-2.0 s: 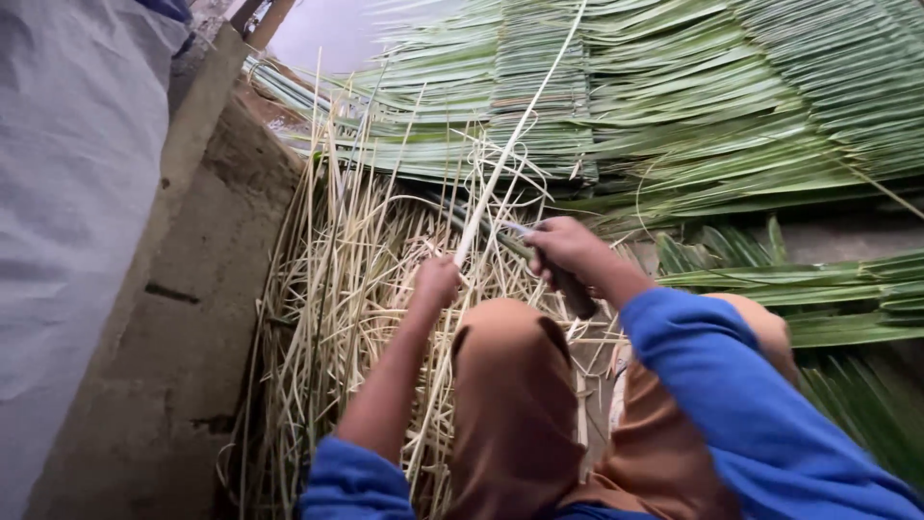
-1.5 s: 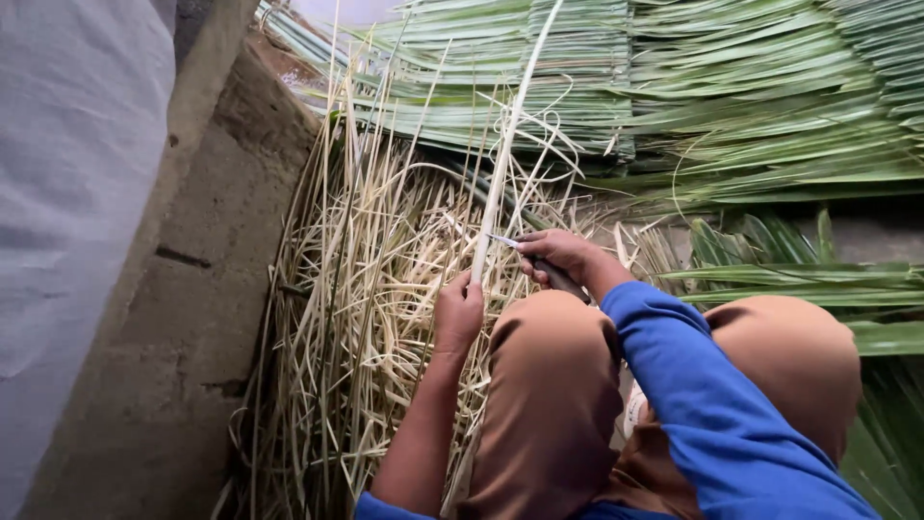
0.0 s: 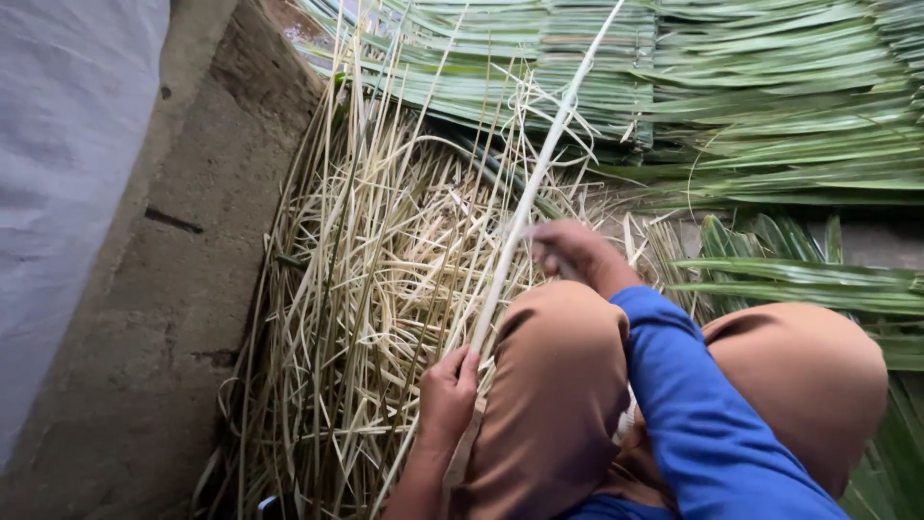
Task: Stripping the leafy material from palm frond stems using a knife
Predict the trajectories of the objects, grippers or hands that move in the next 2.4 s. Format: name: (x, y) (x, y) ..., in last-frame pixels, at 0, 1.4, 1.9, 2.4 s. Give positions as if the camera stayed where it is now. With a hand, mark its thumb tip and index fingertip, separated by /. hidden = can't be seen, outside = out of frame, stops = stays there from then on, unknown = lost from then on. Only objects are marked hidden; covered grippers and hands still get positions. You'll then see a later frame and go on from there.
knife with dark wooden handle: (560, 263) (585, 236) (622, 216) (583, 233)
long pale palm stem strip: (540, 170) hidden hidden (554, 223)
right hand: (535, 230)/(530, 233) (558, 210)/(560, 208) (603, 180)/(605, 184) (567, 203)/(561, 208)

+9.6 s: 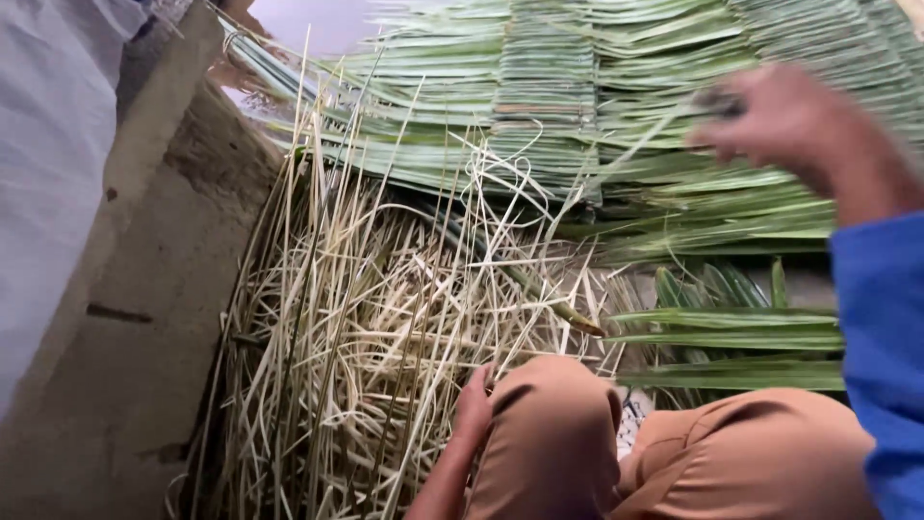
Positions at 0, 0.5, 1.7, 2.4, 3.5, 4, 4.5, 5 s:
knife with dark wooden handle: (718, 103) (667, 266) (669, 276) (669, 272) (676, 267) stops
long pale palm stem strip: (563, 209) (464, 263) (473, 254) (486, 232) hidden hidden hidden hidden
left hand: (506, 387)/(493, 365) (434, 347)/(434, 330) (462, 342)/(457, 346) (466, 342)/(469, 338) (419, 341)/(425, 333) (440, 351)/(441, 343) (455, 362)/(452, 353) (447, 361)/(449, 357)
right hand: (702, 137)/(706, 108) (661, 288)/(682, 276) (661, 295)/(668, 290) (663, 290)/(670, 279) (667, 286)/(677, 286) stops

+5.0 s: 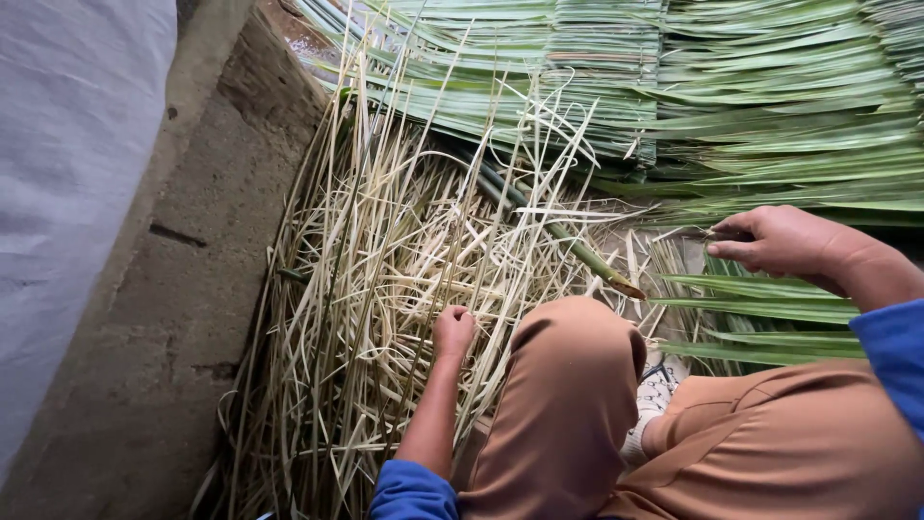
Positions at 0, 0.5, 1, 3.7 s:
knife with dark wooden handle: (722, 234) (717, 235) (708, 233) (554, 245)
thin pale palm stem strip: hidden (500, 204) (454, 193) (506, 295)
left hand: (466, 318)/(469, 314) (462, 313)/(467, 306) (428, 311)/(427, 294) (442, 452)/(443, 425)
right hand: (715, 252)/(723, 250) (709, 255)/(709, 247) (705, 255)/(704, 249) (543, 218)/(537, 231)

